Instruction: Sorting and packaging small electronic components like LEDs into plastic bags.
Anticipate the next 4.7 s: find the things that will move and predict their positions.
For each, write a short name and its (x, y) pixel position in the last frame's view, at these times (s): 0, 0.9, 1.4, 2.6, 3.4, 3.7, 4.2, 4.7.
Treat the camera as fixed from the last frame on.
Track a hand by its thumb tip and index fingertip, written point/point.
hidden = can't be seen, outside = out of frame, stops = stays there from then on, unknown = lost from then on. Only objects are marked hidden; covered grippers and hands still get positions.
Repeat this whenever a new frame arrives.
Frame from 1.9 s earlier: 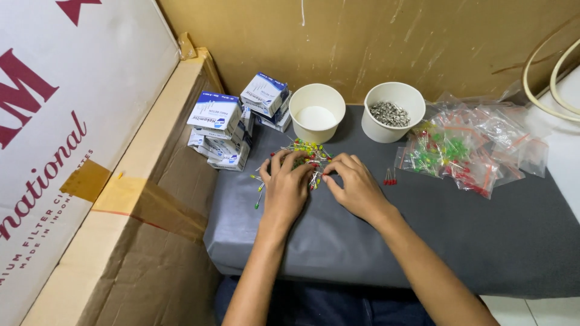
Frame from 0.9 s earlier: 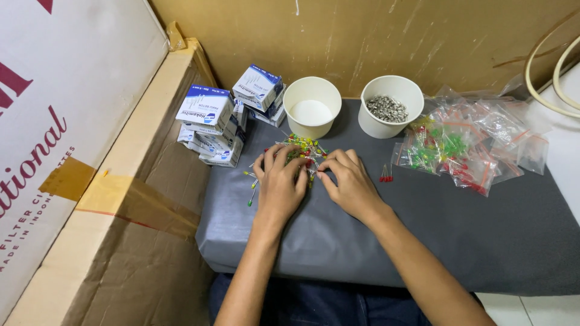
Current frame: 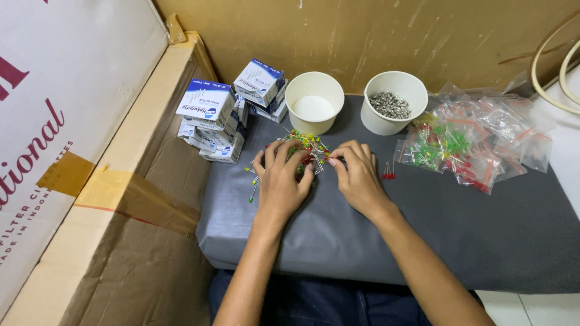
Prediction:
red LED: (328, 158) (336, 148) (403, 167) (394, 169) stops
red LED: hidden hidden (373, 172) (382, 171) (383, 177) stops
left hand: (310, 167)/(309, 155) (316, 167)/(315, 167) (367, 170)/(364, 172) (376, 163)/(385, 150) (381, 161)/(386, 153) (374, 159)/(378, 150) (308, 159)/(309, 148) (304, 159)/(302, 158)
right hand: (332, 160)/(332, 161) (337, 150)/(338, 148) (406, 173)/(408, 165) (405, 175)/(400, 169) (407, 172)/(401, 166) (414, 168)/(411, 160) (351, 163)/(347, 151) (313, 159)/(310, 153)

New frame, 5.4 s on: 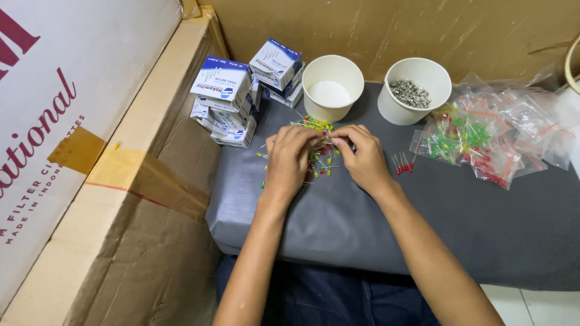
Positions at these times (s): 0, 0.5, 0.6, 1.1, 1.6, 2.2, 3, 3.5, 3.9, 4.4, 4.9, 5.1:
red LED: (328, 138) (323, 146) (322, 144) (333, 131) (393, 148) (409, 161) (410, 166) stops
red LED: hidden hidden hidden hidden (372, 153) (395, 166) (394, 162) stops
left hand: (317, 140)/(323, 136) (320, 140)/(319, 135) (320, 141)/(318, 137) (322, 143)/(320, 140) (377, 169)/(375, 166) (401, 178)/(398, 165) (400, 164)/(397, 154) (358, 159)/(362, 152) (315, 173)/(314, 165) (304, 170)/(303, 169) (295, 161)/(294, 156) (303, 171)/(302, 168)
right hand: (333, 138)/(331, 137) (328, 150)/(327, 146) (328, 147)/(328, 144) (336, 133)/(334, 128) (400, 157)/(398, 150) (420, 163)/(416, 159) (434, 156)/(439, 142) (420, 160)/(424, 147) (338, 186)/(336, 171) (330, 175)/(329, 171) (336, 158)/(334, 149) (334, 159)/(331, 152)

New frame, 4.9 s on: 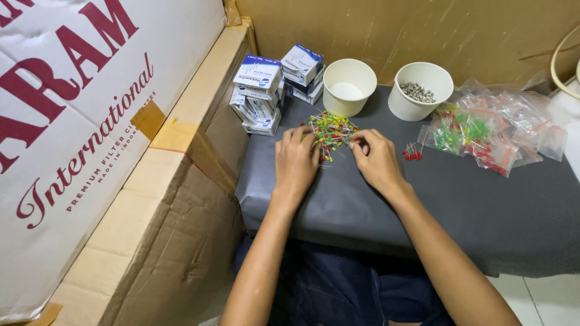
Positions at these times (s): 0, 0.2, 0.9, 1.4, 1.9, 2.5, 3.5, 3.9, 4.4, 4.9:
red LED: hidden hidden hidden hidden hidden (344, 134) (350, 146) (350, 147) (351, 147) (354, 145)
left hand: (318, 147)/(317, 142) (325, 156)/(324, 153) (323, 156)/(325, 152) (325, 157)/(325, 153) (326, 156)/(327, 152) (324, 155)/(324, 151) (325, 157)/(319, 150) (328, 156)/(327, 143) (325, 146)/(323, 145) (326, 142)/(326, 141)
right hand: (354, 145)/(352, 137) (352, 147)/(349, 140) (350, 139)/(343, 131) (349, 140)/(340, 138) (352, 137)/(346, 135) (354, 137)/(344, 134) (356, 145)/(350, 146) (355, 145)/(348, 147) (357, 146)/(350, 147) (362, 144)/(354, 144)

